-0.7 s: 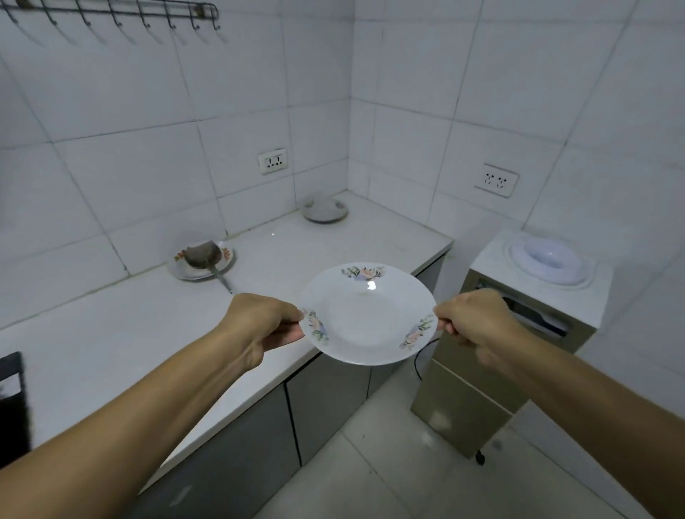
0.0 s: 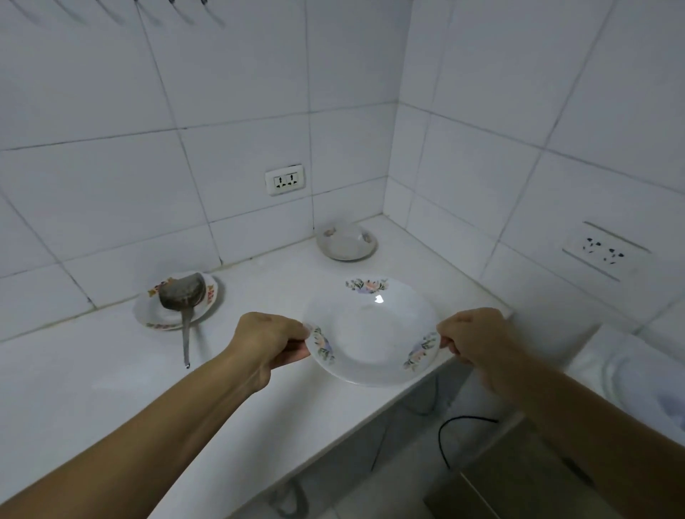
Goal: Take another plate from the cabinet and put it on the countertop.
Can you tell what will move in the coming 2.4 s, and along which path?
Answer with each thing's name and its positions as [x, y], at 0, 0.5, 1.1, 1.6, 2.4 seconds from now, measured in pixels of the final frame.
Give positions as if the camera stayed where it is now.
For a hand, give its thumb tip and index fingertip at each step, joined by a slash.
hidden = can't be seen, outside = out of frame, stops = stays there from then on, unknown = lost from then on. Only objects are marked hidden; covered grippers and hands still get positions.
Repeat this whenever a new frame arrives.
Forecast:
white plate with floral rim: [372, 330] [348, 260] [349, 237] stops
left hand: [307, 334]/[306, 334] [308, 264]/[307, 264] [319, 242]/[318, 242] stops
right hand: [442, 330]/[438, 341] [396, 262]/[392, 267] [383, 237]/[384, 242] [379, 240]/[380, 245] [375, 236]/[376, 241]

